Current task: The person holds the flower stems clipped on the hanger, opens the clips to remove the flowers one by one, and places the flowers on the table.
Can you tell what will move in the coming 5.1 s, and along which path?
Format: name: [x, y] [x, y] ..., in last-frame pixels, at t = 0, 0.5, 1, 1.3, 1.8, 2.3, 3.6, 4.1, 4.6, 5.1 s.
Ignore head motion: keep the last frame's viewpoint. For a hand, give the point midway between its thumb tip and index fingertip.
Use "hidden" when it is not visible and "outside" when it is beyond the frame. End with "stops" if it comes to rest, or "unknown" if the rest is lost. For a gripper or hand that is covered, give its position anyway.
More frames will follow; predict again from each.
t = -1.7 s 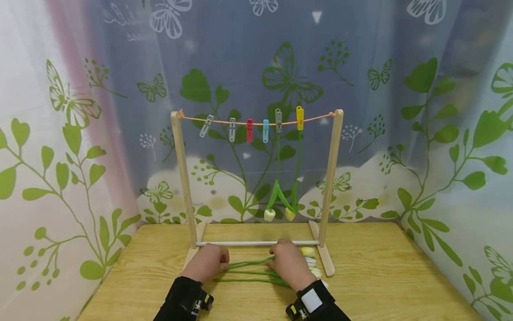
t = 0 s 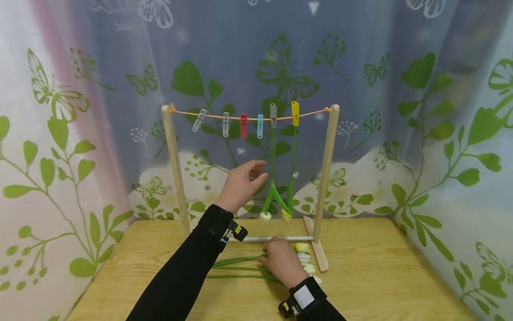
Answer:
white tulip: [273, 181] [273, 181] [275, 182] [273, 184] [270, 186] [270, 188] stops
gray clothespin: [273, 115] [273, 115] [273, 115] [273, 115] [273, 115] [273, 115] [273, 115] [273, 115] [272, 125] [273, 132]
left hand: [266, 169] [271, 143] [276, 135] [275, 134] [274, 138] [274, 141] stops
right hand: [260, 253] [262, 251] [262, 255] [261, 256] [261, 256] [261, 250] [285, 143] [275, 112] [269, 119] [271, 126]

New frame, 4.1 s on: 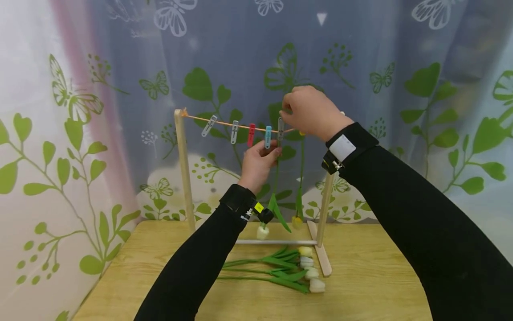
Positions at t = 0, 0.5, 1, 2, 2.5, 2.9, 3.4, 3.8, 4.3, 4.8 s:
white tulip: [274, 193] [274, 194] [275, 194] [277, 196] [277, 199] [277, 201] [274, 204] [273, 207] [271, 210] [268, 208]
left hand: [279, 146] [281, 148] [281, 149] [282, 150] [281, 153] [281, 157] [278, 161] [277, 163] stops
right hand: [282, 117] [277, 124] [279, 131] [279, 128] [279, 128] [279, 129] [280, 130] [274, 120] [271, 132] [276, 160]

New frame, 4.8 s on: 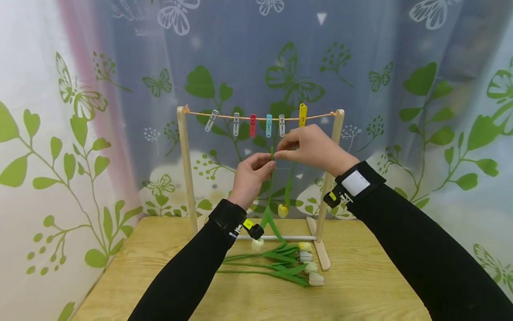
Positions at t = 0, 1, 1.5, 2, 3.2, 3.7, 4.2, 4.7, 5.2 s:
white tulip: [269, 204] [268, 210] [271, 205] [273, 204] [279, 184] [278, 180] [278, 180] [277, 185] [277, 190]
left hand: [274, 160] [274, 166] [276, 168] [272, 168] [247, 164] [237, 169] [235, 177] [232, 184] [231, 189]
right hand: [276, 157] [269, 206] [261, 213] [266, 215] [287, 196] [289, 186] [289, 183] [288, 186] [287, 191]

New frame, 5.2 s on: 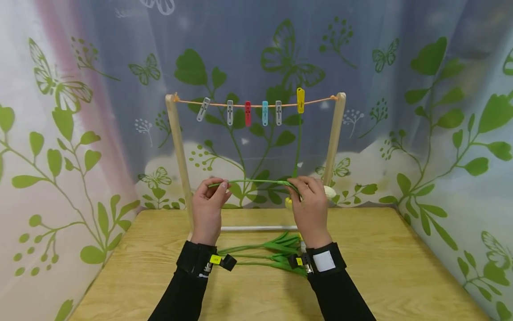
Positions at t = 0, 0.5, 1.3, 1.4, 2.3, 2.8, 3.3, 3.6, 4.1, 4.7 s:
white tulip: [275, 182] [274, 183] [273, 189] [273, 190] [272, 199] [272, 201] [270, 204] [269, 207] [267, 210] [266, 215]
left hand: [228, 182] [228, 184] [228, 188] [228, 189] [230, 199] [230, 200] [231, 204] [230, 206] [229, 209] [228, 213]
right hand: [286, 183] [285, 184] [285, 190] [284, 192] [280, 199] [279, 200] [277, 204] [276, 206] [273, 210] [273, 214]

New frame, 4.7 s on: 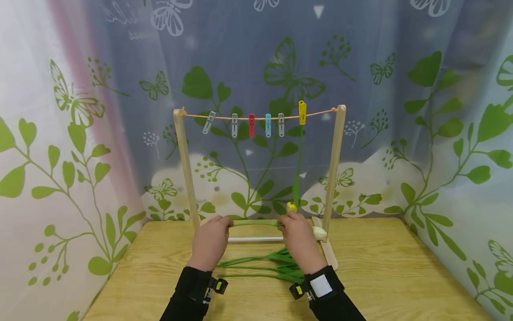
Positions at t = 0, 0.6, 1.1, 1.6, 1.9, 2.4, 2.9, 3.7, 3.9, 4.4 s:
white tulip: [270, 224] [270, 231] [270, 237] [270, 241] [269, 243] [270, 247] [269, 252] [269, 257] stops
left hand: [233, 223] [233, 228] [233, 234] [233, 237] [233, 239] [232, 244] [228, 244] [231, 251] stops
right hand: [277, 223] [277, 229] [276, 234] [276, 239] [275, 241] [275, 242] [276, 246] [275, 250] stops

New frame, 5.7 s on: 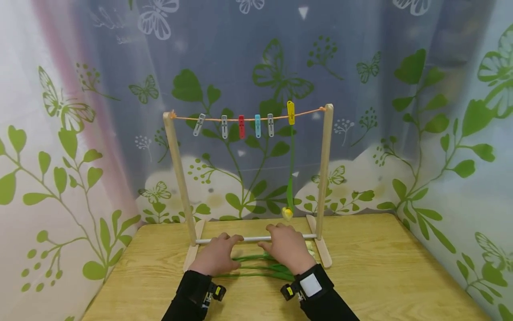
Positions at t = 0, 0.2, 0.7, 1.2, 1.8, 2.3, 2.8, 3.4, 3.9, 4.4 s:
left hand: [245, 248] [248, 243] [257, 222] [269, 191] [272, 155] [283, 139] [292, 134] [293, 135] [292, 137] [292, 139]
right hand: [263, 234] [264, 232] [266, 229] [265, 231] [260, 238] [258, 239] [258, 242] stops

